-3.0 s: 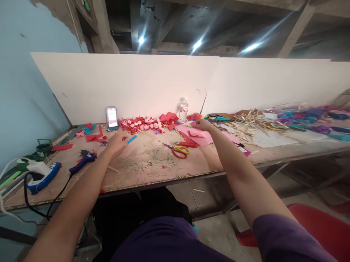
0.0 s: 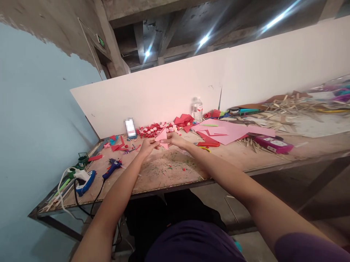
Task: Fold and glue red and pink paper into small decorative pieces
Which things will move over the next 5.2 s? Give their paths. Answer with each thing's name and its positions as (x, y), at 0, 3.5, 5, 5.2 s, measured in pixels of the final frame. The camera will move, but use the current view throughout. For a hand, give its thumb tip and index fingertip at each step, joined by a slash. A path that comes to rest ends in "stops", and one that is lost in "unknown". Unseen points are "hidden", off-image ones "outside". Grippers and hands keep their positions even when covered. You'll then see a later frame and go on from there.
left hand: (162, 142)/(160, 143) (162, 143)/(159, 147) (158, 137)/(154, 143) (156, 135)/(152, 142)
right hand: (160, 142)/(162, 143) (162, 132)/(163, 139) (159, 145)/(160, 146) (159, 143)/(161, 145)

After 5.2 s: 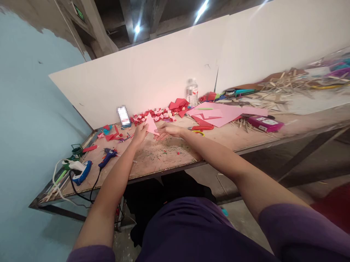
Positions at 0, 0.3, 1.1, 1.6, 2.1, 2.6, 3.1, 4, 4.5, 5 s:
small pink paper square: (151, 125) (151, 125) (147, 123) (146, 123) (154, 128) (156, 131) (157, 135) stops
left hand: (150, 121)/(147, 129) (150, 121)/(145, 128) (145, 120)/(142, 126) (145, 120)/(142, 126) (154, 125)/(149, 131) (156, 127)/(151, 134) (158, 131)/(152, 137) (158, 133)/(152, 138) (160, 134)/(152, 139) (158, 131)/(153, 137)
right hand: (154, 129)/(156, 131) (154, 130)/(155, 132) (154, 131)/(158, 132) (154, 132)/(158, 133) (153, 130)/(155, 133) (153, 129)/(155, 132) (153, 126)/(156, 131) (155, 119)/(155, 128) (155, 118)/(156, 127) (154, 125)/(157, 133)

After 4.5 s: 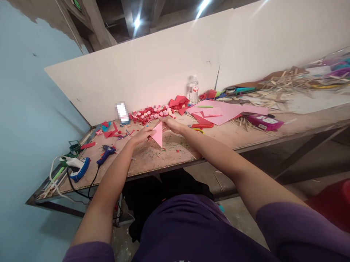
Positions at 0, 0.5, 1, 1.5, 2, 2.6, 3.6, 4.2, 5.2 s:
small pink paper square: (158, 134) (157, 133) (156, 131) (154, 128) (152, 125) (146, 121) (150, 123) (151, 122) (156, 123)
left hand: (159, 131)/(152, 136) (158, 128)/(152, 134) (157, 126)/(152, 132) (154, 124)/(149, 131) (150, 122)/(146, 128) (145, 118)/(142, 125) (150, 121)/(145, 129) (153, 123)/(149, 126) (153, 126)/(149, 128)
right hand: (155, 115)/(156, 124) (153, 122)/(156, 130) (153, 127)/(156, 131) (153, 130)/(157, 133) (153, 128)/(157, 131) (152, 126)/(158, 129) (151, 130)/(151, 127) (151, 130)/(151, 128) (153, 124)/(155, 123)

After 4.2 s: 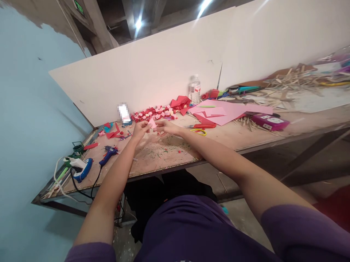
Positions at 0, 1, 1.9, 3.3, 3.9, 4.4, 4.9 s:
small pink paper square: (152, 123) (157, 124) (159, 121) (157, 121) (163, 148) stops
left hand: (154, 124)/(151, 127) (155, 126)/(150, 128) (157, 129)/(159, 126) (158, 121)/(152, 126) (159, 150)/(160, 154) (159, 152)/(160, 157) (159, 152)/(160, 159)

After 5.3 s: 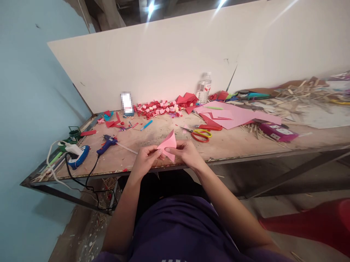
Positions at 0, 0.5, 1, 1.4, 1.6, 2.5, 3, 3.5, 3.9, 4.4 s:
small pink paper square: (169, 146) (169, 146) (168, 150) (169, 130) (169, 141) (169, 157) (163, 147) (161, 144) (158, 143) (153, 141)
left hand: (164, 149)/(164, 156) (163, 144)/(160, 153) (162, 147)/(159, 155) (164, 126)/(154, 136) (167, 133)/(156, 143) (164, 154)/(158, 163) (158, 146)/(157, 156) (155, 143)/(154, 154) (151, 142)/(152, 153) (147, 140)/(149, 151)
right hand: (164, 149)/(164, 150) (165, 150)/(163, 149) (167, 144)/(169, 151) (171, 117)/(173, 125) (174, 124)/(175, 131) (176, 137)/(175, 144) (166, 149)/(175, 158) (166, 150)/(171, 160) (164, 151)/(167, 159) (165, 150)/(168, 158)

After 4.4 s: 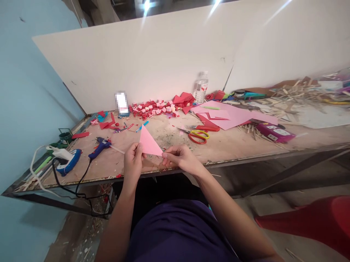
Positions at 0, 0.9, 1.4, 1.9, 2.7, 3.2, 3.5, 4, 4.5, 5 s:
small pink paper square: (148, 143) (158, 147) (154, 150) (160, 150) (160, 148) (161, 144) (162, 144) (159, 143) (162, 148) (160, 153)
left hand: (142, 143)/(144, 155) (153, 148)/(152, 158) (156, 151)/(151, 158) (155, 151)/(149, 151) (152, 152)/(145, 140) (162, 157)/(157, 149) (156, 153)/(155, 147) (157, 153)/(144, 135) (160, 153)/(158, 149) (163, 162)/(153, 138)
right hand: (160, 154)/(164, 162) (163, 150)/(166, 157) (156, 162)/(153, 142) (163, 149)/(162, 149) (166, 148)/(164, 149) (166, 149)/(163, 142) (166, 149)/(164, 140) (165, 162)/(159, 143) (162, 155)/(163, 151) (157, 164)/(155, 154)

